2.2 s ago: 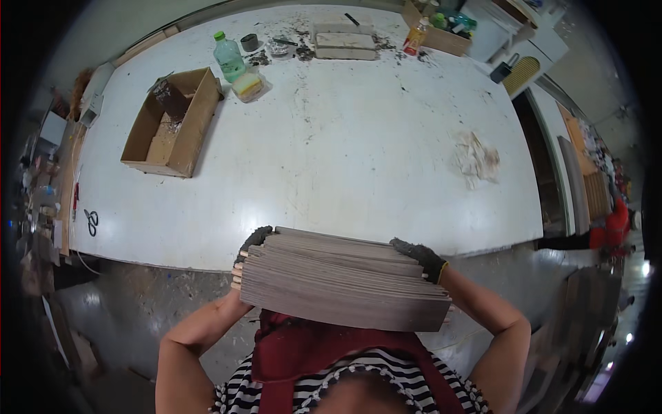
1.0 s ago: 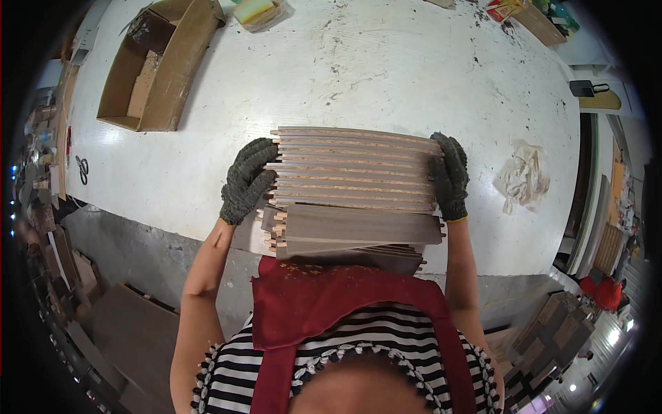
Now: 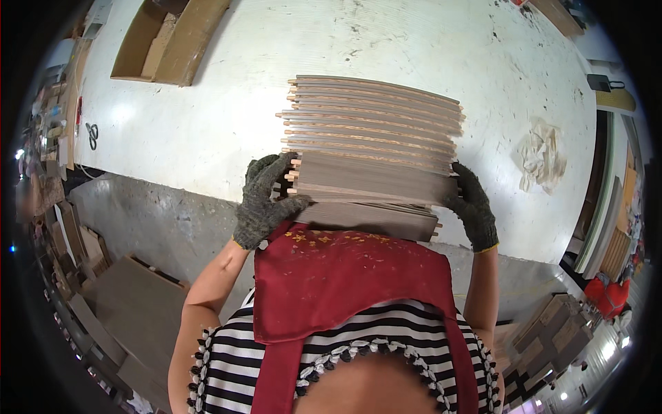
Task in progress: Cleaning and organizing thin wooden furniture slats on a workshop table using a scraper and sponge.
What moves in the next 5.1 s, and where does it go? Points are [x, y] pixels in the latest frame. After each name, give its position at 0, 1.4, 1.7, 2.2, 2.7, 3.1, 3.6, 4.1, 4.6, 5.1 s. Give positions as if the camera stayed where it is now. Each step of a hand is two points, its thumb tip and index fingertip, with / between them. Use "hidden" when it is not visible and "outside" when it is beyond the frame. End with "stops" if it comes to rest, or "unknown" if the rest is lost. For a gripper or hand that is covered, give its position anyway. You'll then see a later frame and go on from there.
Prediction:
stack of brown wooden slats: [367, 155] [369, 150] [369, 149] [369, 127] [370, 128] [369, 127] [368, 132] [368, 132] [366, 128] [370, 125]
left hand: [307, 199]/[292, 159] [303, 190]/[291, 153] [294, 191]/[280, 149] [290, 62]/[273, 23] [288, 71]/[296, 50] [255, 108]/[256, 94] [295, 207]/[273, 150] [295, 213]/[281, 165] [317, 189]/[278, 151] [302, 164]/[277, 123]
right hand: [443, 197]/[454, 162] [442, 229]/[444, 193] [436, 230]/[441, 195] [446, 88]/[443, 55] [441, 96]/[441, 75] [495, 149]/[492, 135] [405, 232]/[438, 184] [410, 228]/[434, 188] [417, 204]/[444, 175] [445, 171]/[469, 144]

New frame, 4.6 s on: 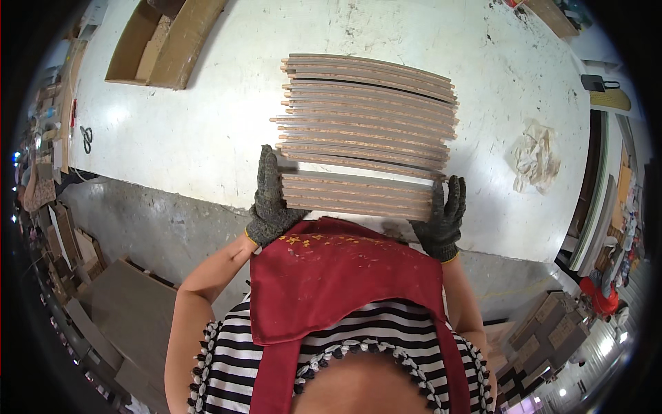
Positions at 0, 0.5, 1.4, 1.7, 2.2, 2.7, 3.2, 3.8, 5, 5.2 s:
stack of brown wooden slats: [362, 132] [367, 129] [367, 129] [369, 131] [370, 132] [368, 124] [380, 108] [417, 35] [417, 25] [420, 22]
left hand: [313, 193]/[275, 155] [299, 168]/[275, 127] [295, 115]/[278, 82] [305, 87]/[286, 56] [296, 80]/[289, 54] [277, 65]/[282, 42] [328, 39]/[332, 35] outside outside outside
right hand: [412, 207]/[439, 179] [440, 175]/[464, 149] [447, 134]/[462, 111] [443, 109]/[459, 91] [448, 105]/[458, 86] [344, 206]/[334, 164] [350, 169]/[333, 134] [395, 84]/[382, 37] unknown

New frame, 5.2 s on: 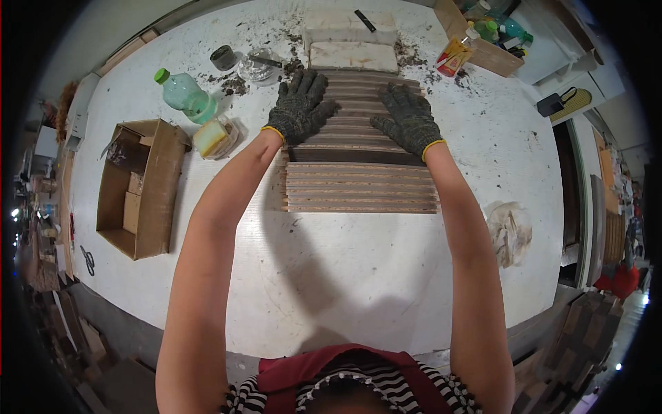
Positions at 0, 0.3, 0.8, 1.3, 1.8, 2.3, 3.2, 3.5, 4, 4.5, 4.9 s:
left hand: [327, 112]/[323, 82] [321, 167]/[323, 129] [319, 172]/[307, 133] [317, 165]/[299, 129] [304, 143]/[296, 121] [283, 151]/[281, 133] [310, 196]/[278, 145] [315, 201]/[285, 148] [321, 204]/[291, 150] [315, 199]/[284, 147] [300, 211]/[268, 167]
right hand: [374, 120]/[385, 89] [372, 194]/[381, 152] [367, 177]/[376, 138] [370, 165]/[384, 128] [413, 138]/[423, 115] [426, 151]/[429, 133] [417, 158]/[431, 128] [371, 175]/[382, 138] [439, 169]/[449, 149] [423, 171]/[434, 153] [453, 209]/[468, 188]

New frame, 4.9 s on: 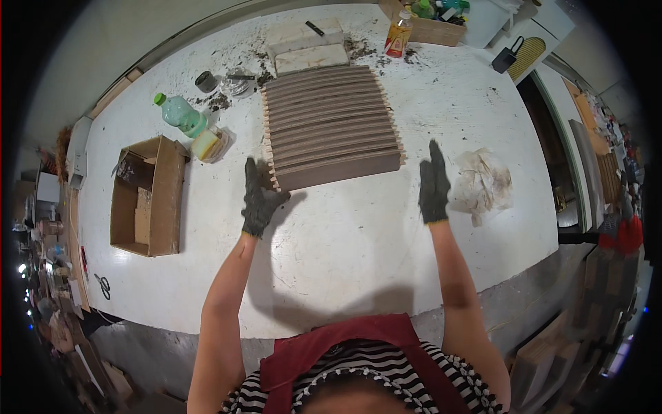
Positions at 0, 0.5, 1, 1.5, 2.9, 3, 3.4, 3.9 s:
left hand: [291, 192]/[260, 161] [291, 263]/[277, 234] [313, 341]/[336, 338] [341, 395]/[352, 387] outside outside outside outside
right hand: [423, 163]/[434, 144] [362, 271]/[373, 251] [366, 351]/[382, 349] [315, 389]/[328, 388] outside/[243, 413] outside outside outside

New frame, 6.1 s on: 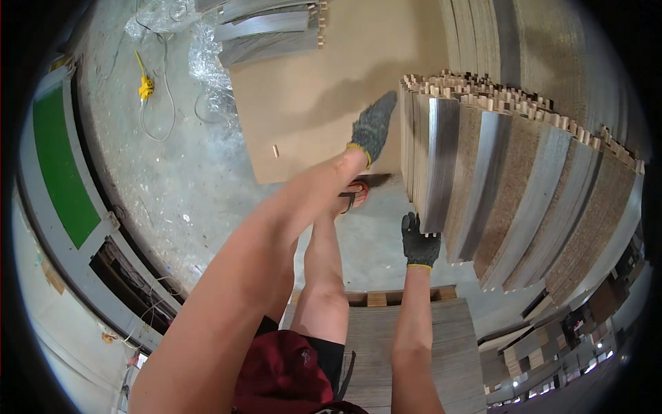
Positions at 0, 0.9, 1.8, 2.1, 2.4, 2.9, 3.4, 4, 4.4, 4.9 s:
stack of gray wooden slats: [430, 160] [430, 165] [418, 165] [417, 165] [409, 168] [413, 165] [398, 169] [398, 152] [400, 158] [392, 147]
left hand: [387, 107]/[391, 94] [429, 75]/[422, 84] [409, 73]/[418, 79] [411, 90]/[414, 92] [406, 100]/[406, 99] [414, 108]/[418, 98] [397, 99]/[395, 92] [392, 78]/[401, 74] [402, 90]/[409, 82] [374, 71]/[381, 64]
right hand: [437, 224]/[431, 213] [422, 198]/[424, 187] [434, 207]/[422, 190] [432, 206]/[421, 189] unknown

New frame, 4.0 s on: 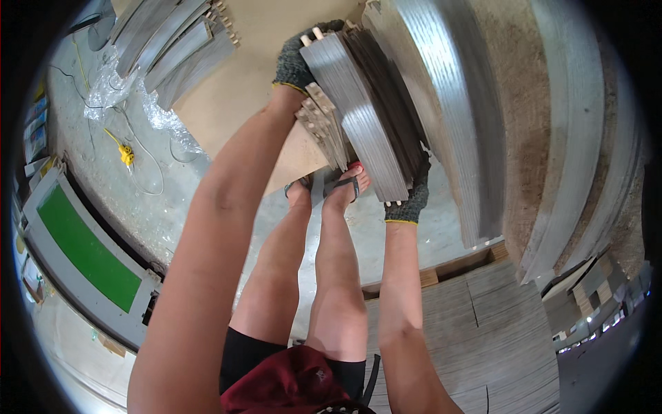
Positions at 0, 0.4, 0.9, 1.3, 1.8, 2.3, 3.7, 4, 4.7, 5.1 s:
stack of gray wooden slats: [360, 116] [371, 122] [353, 113] [353, 120] [336, 122] [342, 121] [343, 123] [339, 122] [335, 127] [333, 130]
left hand: [319, 38]/[327, 29] [340, 45]/[347, 33] [303, 41]/[309, 31] [297, 71]/[302, 56] [281, 55]/[284, 40] [293, 60]/[296, 44] [337, 159]/[338, 159] [339, 159]/[337, 159] [322, 150]/[313, 151] [322, 148]/[312, 155]
right hand: [427, 161]/[414, 147] [437, 177]/[426, 162] [420, 167]/[416, 151] [426, 171]/[426, 157] [420, 156]/[415, 144] [347, 157]/[369, 102] unknown

